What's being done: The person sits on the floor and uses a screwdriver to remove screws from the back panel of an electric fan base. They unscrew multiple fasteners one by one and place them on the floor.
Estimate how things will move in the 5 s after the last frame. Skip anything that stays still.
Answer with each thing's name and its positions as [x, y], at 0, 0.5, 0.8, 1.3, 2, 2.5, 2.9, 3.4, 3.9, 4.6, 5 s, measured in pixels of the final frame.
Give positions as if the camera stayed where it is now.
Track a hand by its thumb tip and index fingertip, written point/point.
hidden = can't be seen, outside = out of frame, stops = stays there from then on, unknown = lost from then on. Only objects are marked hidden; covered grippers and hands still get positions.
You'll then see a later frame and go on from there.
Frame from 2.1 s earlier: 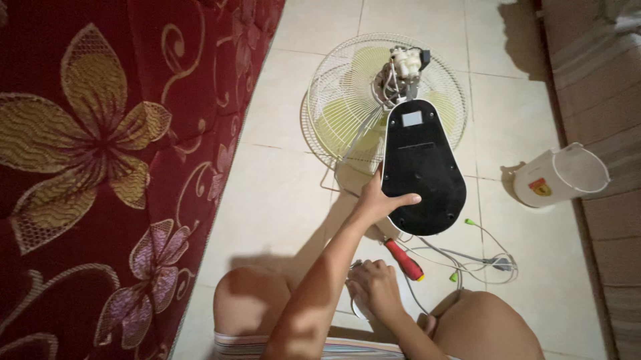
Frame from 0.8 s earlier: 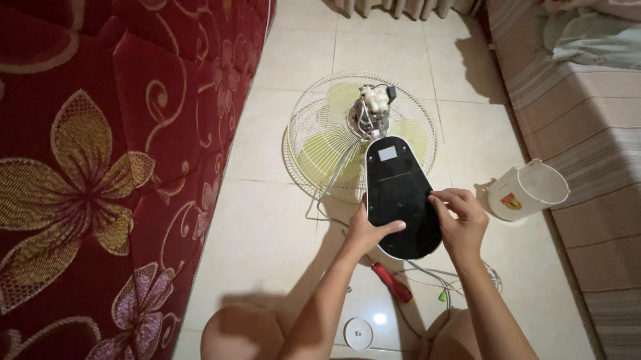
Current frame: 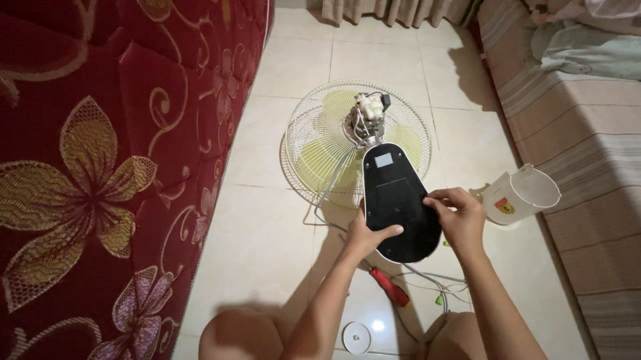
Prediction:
red-handled screwdriver: [382, 279] [382, 279] [386, 278] [403, 293] [573, 300] [554, 278] [535, 269] [531, 265] [527, 265] stops
left hand: [400, 229]/[376, 196] [400, 230]/[375, 198] [401, 231]/[377, 200] [396, 228]/[371, 210] [398, 226]/[364, 203] stops
right hand: [429, 201]/[431, 196] [454, 207]/[452, 208] [406, 291]/[412, 289] [406, 302]/[408, 287] [501, 319]/[531, 305] [480, 290]/[506, 273] [472, 287]/[496, 268] stops

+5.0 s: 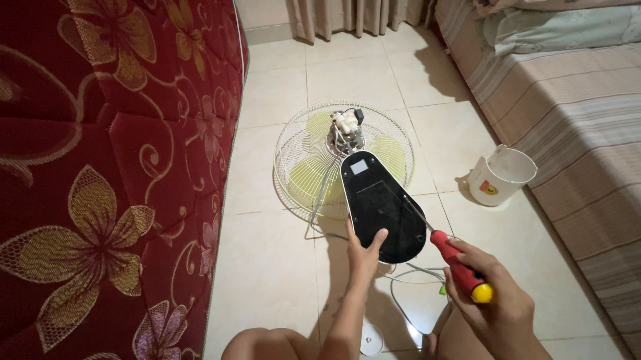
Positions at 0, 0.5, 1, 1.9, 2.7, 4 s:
red-handled screwdriver: [448, 249] [445, 236] [438, 235] [434, 232] [442, 234] [441, 234]
right hand: [444, 275]/[462, 255] [447, 259]/[453, 233] [447, 271]/[458, 232] [442, 266]/[450, 232] [452, 250]/[469, 233] [452, 253]/[472, 234]

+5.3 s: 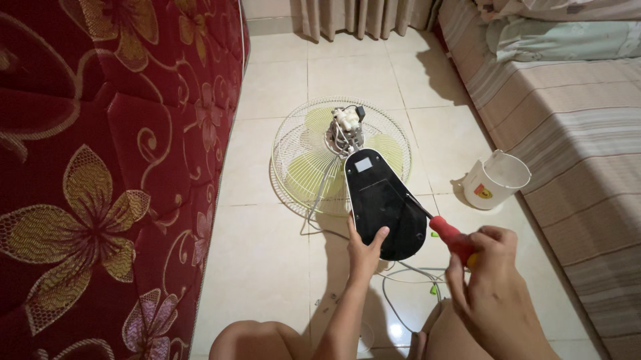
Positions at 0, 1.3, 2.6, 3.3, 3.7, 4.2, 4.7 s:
red-handled screwdriver: [445, 231] [451, 224] [456, 218] [444, 229] [449, 226] stops
right hand: [449, 256]/[476, 234] [462, 239]/[487, 223] [473, 243]/[484, 215] [459, 262]/[469, 222] [461, 246]/[474, 224] [463, 247]/[483, 231] [455, 255]/[470, 243]

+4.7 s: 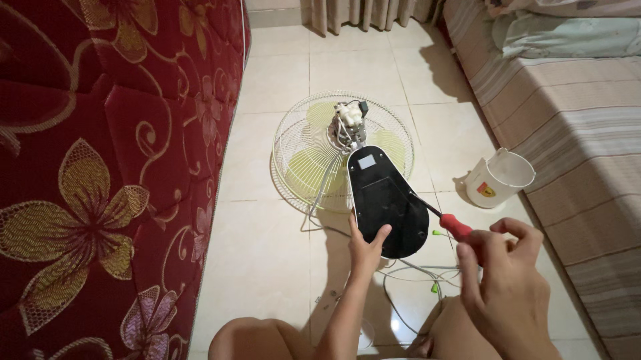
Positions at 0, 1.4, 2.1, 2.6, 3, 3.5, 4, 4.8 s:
right hand: [460, 255]/[475, 243] [462, 238]/[494, 228] [471, 240]/[485, 205] [452, 254]/[475, 247] [463, 234]/[480, 212] [460, 275]/[462, 244] [460, 256]/[478, 245] [494, 263]/[459, 225]

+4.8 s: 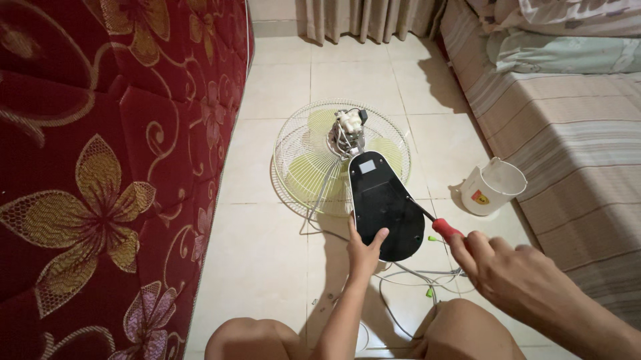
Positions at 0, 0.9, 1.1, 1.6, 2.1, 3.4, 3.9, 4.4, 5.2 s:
electric fan with black base panel: [383, 201] [385, 200] [384, 199] [384, 200] [383, 199] [375, 193] [380, 193] [384, 192] [391, 186]
red-handled screwdriver: [446, 230] [440, 232] [439, 230] [440, 225] [442, 229] [378, 283] [375, 262] stops
small silver screw: [408, 198] [407, 200] [406, 199] [407, 200] [407, 199] [401, 182] stops
left hand: [386, 229]/[353, 211] [385, 229]/[353, 209] [385, 230]/[352, 210] [384, 230]/[354, 210] [383, 229]/[353, 210] [373, 225]/[350, 204] [378, 227]/[350, 198] [377, 226]/[353, 198] [373, 226]/[360, 198]
right hand: [487, 262]/[454, 226] [446, 257]/[461, 240] [444, 253]/[461, 238] [445, 240]/[464, 238] [444, 242]/[465, 241] [386, 300]/[392, 292] [333, 314]/[330, 309] [391, 274]/[396, 267] [369, 210]/[368, 205]

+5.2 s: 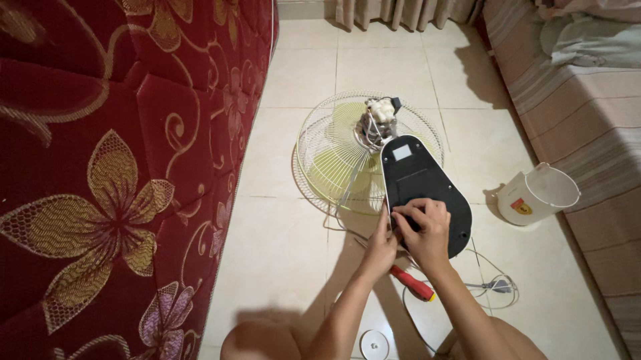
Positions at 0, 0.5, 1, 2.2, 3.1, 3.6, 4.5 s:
red-handled screwdriver: [403, 277] [403, 277] [403, 277] [401, 277] [516, 314] [457, 290] [436, 282]
left hand: [398, 232]/[385, 200] [399, 231]/[384, 199] [403, 230]/[387, 200] [383, 216]/[382, 198] [387, 213]/[380, 197] stops
right hand: [397, 216]/[397, 210] [396, 219]/[397, 212] [396, 217]/[400, 212] [418, 295]/[427, 280] [551, 352]/[554, 325] [469, 310]/[500, 291] [452, 304]/[479, 282]

